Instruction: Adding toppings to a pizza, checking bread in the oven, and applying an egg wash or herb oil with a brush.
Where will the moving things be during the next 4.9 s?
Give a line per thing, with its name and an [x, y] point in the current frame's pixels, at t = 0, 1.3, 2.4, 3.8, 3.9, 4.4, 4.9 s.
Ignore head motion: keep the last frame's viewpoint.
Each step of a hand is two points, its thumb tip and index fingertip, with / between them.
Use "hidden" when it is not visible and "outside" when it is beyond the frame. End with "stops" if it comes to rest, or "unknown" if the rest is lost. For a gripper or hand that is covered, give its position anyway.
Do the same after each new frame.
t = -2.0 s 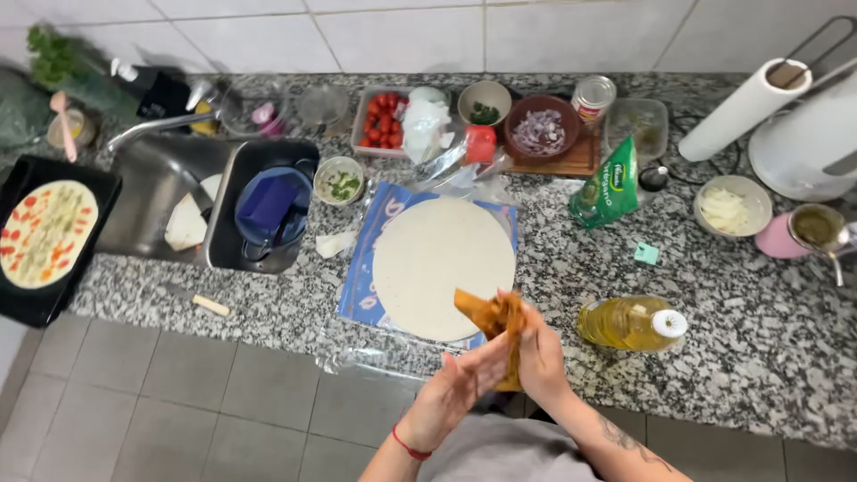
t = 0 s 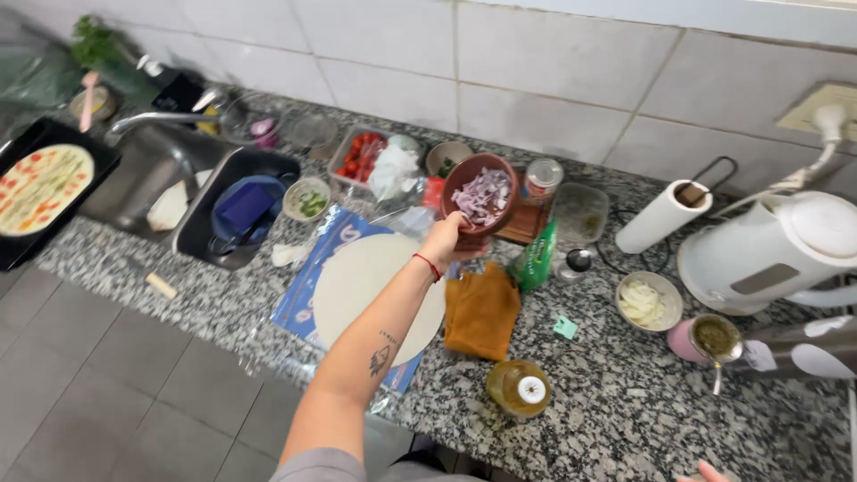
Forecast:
brown bowl of chopped red onion: [479, 194] [79, 261] outside outside outside outside outside
pinch of red onion slices: hidden hidden [73, 147] [125, 151] stops
left hand: [461, 218]/[473, 226] [112, 294]/[119, 278] [1, 180]/[20, 177] outside/[1, 197] outside/[1, 197] outside/[0, 194] outside/[15, 188]
right hand: [753, 479]/[736, 434] [113, 267]/[100, 263] [57, 142]/[61, 143] [122, 136]/[114, 140] [123, 137]/[117, 140] [112, 137]/[109, 137] [61, 126]/[54, 120]

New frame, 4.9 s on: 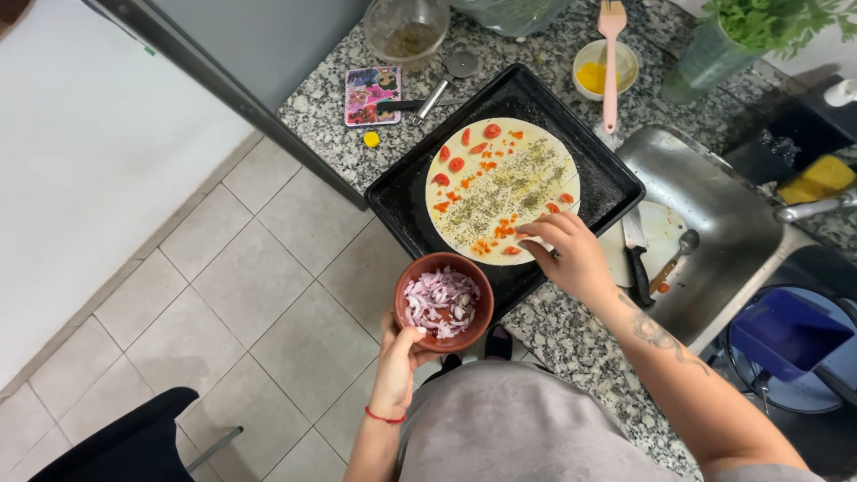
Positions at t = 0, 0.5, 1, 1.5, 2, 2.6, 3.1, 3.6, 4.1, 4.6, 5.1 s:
brown bowl of chopped red onion: [443, 303] [475, 287] [475, 286] [477, 285] [470, 285] [468, 284] [463, 283] stops
left hand: [415, 327]/[411, 303] [452, 308]/[444, 279] [449, 308]/[441, 281] [454, 307]/[445, 277] [443, 306]/[435, 278] [444, 305]/[434, 277] [436, 306]/[427, 280] stops
right hand: [523, 248]/[517, 234] [487, 291]/[471, 275] [498, 275]/[479, 261] [503, 273]/[495, 258] [502, 263]/[503, 253] [499, 276]/[493, 262] [557, 233]/[554, 225] [564, 224]/[556, 223] [566, 218]/[563, 213] [543, 241]/[545, 237] [536, 245]/[531, 232]

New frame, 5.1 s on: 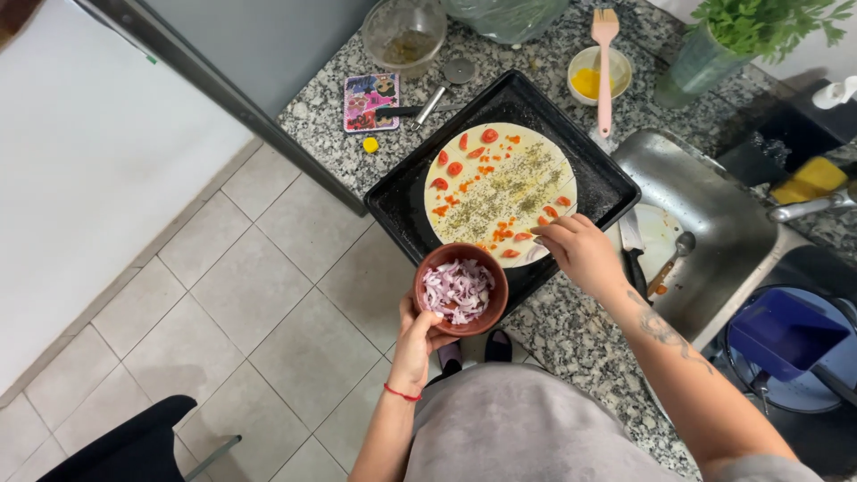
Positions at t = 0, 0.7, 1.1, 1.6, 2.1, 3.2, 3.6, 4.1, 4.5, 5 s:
brown bowl of chopped red onion: [461, 289] [433, 286] [408, 241] [361, 217] [324, 192] [330, 191] [332, 192] [332, 194] [359, 192] [365, 199]
left hand: [433, 311]/[426, 285] [408, 305]/[405, 279] [373, 253]/[381, 229] [326, 226]/[336, 208] [291, 202]/[302, 185] [292, 199]/[308, 183] [293, 200]/[308, 184] [293, 200]/[311, 184] [320, 196]/[336, 177] [330, 203]/[346, 185]
right hand: [537, 247]/[531, 235] [452, 292]/[443, 283] [438, 236]/[436, 228] [466, 185]/[467, 182] [456, 187]/[458, 186] [494, 163]/[491, 156] [497, 161]/[494, 148] [494, 163]/[496, 156] [409, 174]/[401, 157] [367, 206]/[364, 193]

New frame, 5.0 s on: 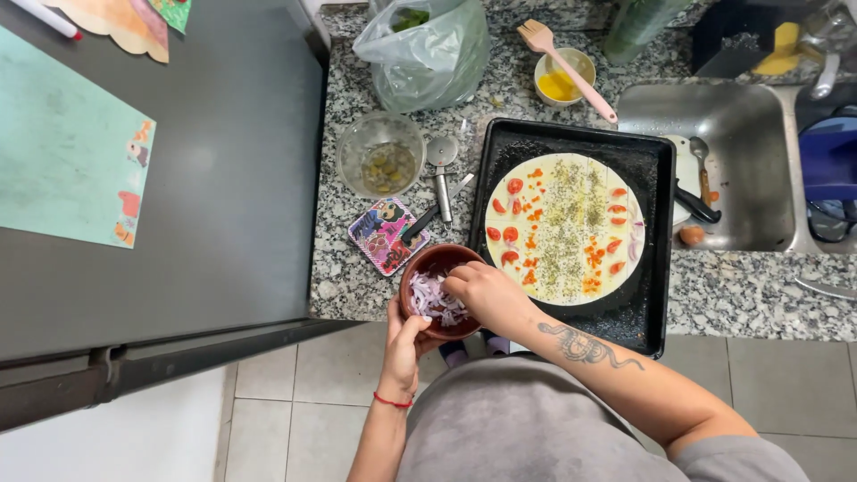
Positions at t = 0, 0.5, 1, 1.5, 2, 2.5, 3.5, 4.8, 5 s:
brown bowl of chopped red onion: [445, 292] [438, 294] [430, 295] [430, 296] [435, 299] [454, 294] [465, 298] [452, 300] [453, 301]
left hand: [423, 319]/[414, 290] [415, 322]/[407, 293] [406, 323]/[398, 293] [406, 325]/[397, 295] [410, 325]/[402, 295] [432, 317]/[426, 289] [440, 321]/[435, 294] [427, 326]/[420, 297] [428, 327]/[421, 297]
right hand: [462, 301]/[450, 291] [503, 235]/[498, 227] [523, 216]/[521, 210] [513, 216]/[514, 210] [515, 215]/[514, 208] [474, 301]/[462, 283] [476, 321]/[470, 310] [537, 278]/[533, 272] [537, 276]/[532, 270]

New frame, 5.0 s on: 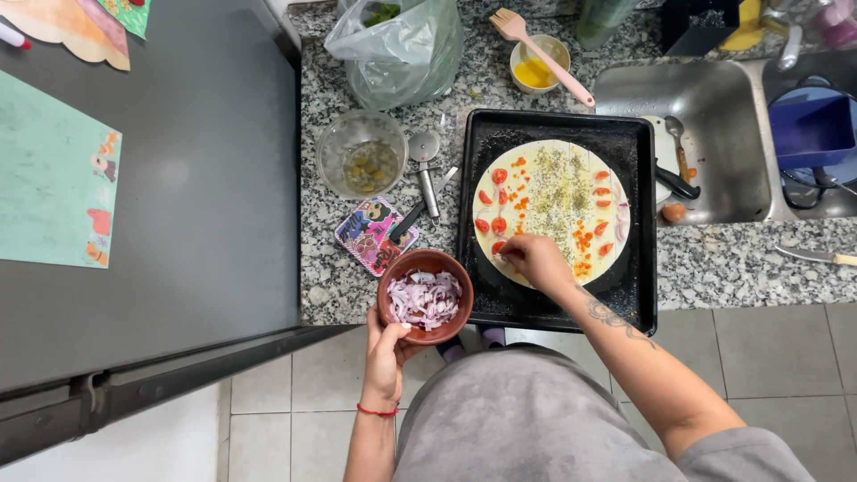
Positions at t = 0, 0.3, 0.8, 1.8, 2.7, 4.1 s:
brown bowl of chopped red onion: [424, 296] [425, 297] [424, 299] [410, 300] [446, 274] [464, 284]
left hand: [401, 326]/[392, 296] [401, 327]/[392, 297] [400, 327]/[391, 299] [388, 331]/[377, 300] [424, 301]/[414, 269] [444, 311]/[430, 283]
right hand: [507, 258]/[502, 253] [508, 258]/[505, 254] [510, 256]/[504, 250] [496, 169]/[494, 165] [464, 278]/[454, 269] [562, 221]/[565, 213]

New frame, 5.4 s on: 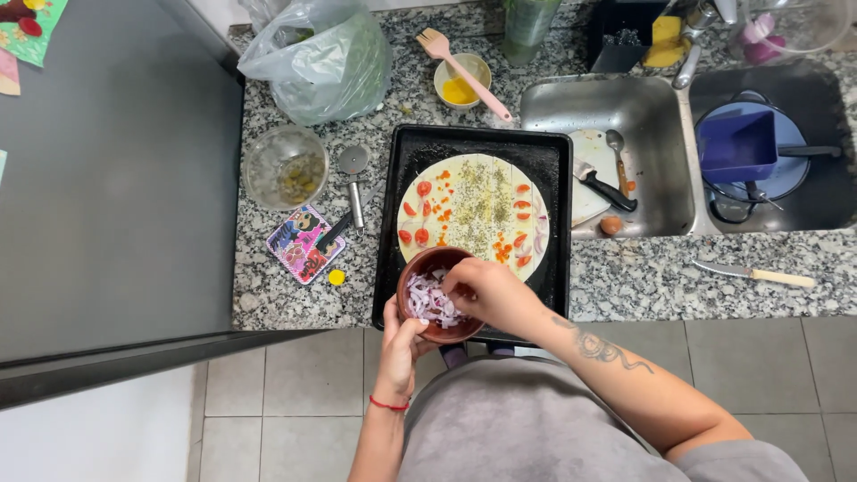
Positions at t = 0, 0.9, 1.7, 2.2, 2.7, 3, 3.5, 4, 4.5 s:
brown bowl of chopped red onion: [441, 295] [427, 300] [426, 304] [440, 301] [427, 301] [426, 300] [426, 303] [446, 298] [436, 300]
left hand: [417, 320]/[411, 292] [401, 329]/[393, 301] [401, 331]/[393, 303] [418, 326]/[409, 296] [403, 329]/[394, 300] [402, 328]/[393, 301] [402, 331]/[394, 304] [423, 323]/[415, 294] [413, 326]/[406, 298]
right hand: [457, 298]/[452, 288] [541, 184]/[537, 178] [546, 179]/[535, 166] [438, 306]/[435, 293] [498, 243]/[504, 239] [528, 216]/[534, 212] [526, 258]/[528, 251] [459, 301]/[449, 288] [449, 302]/[443, 291]

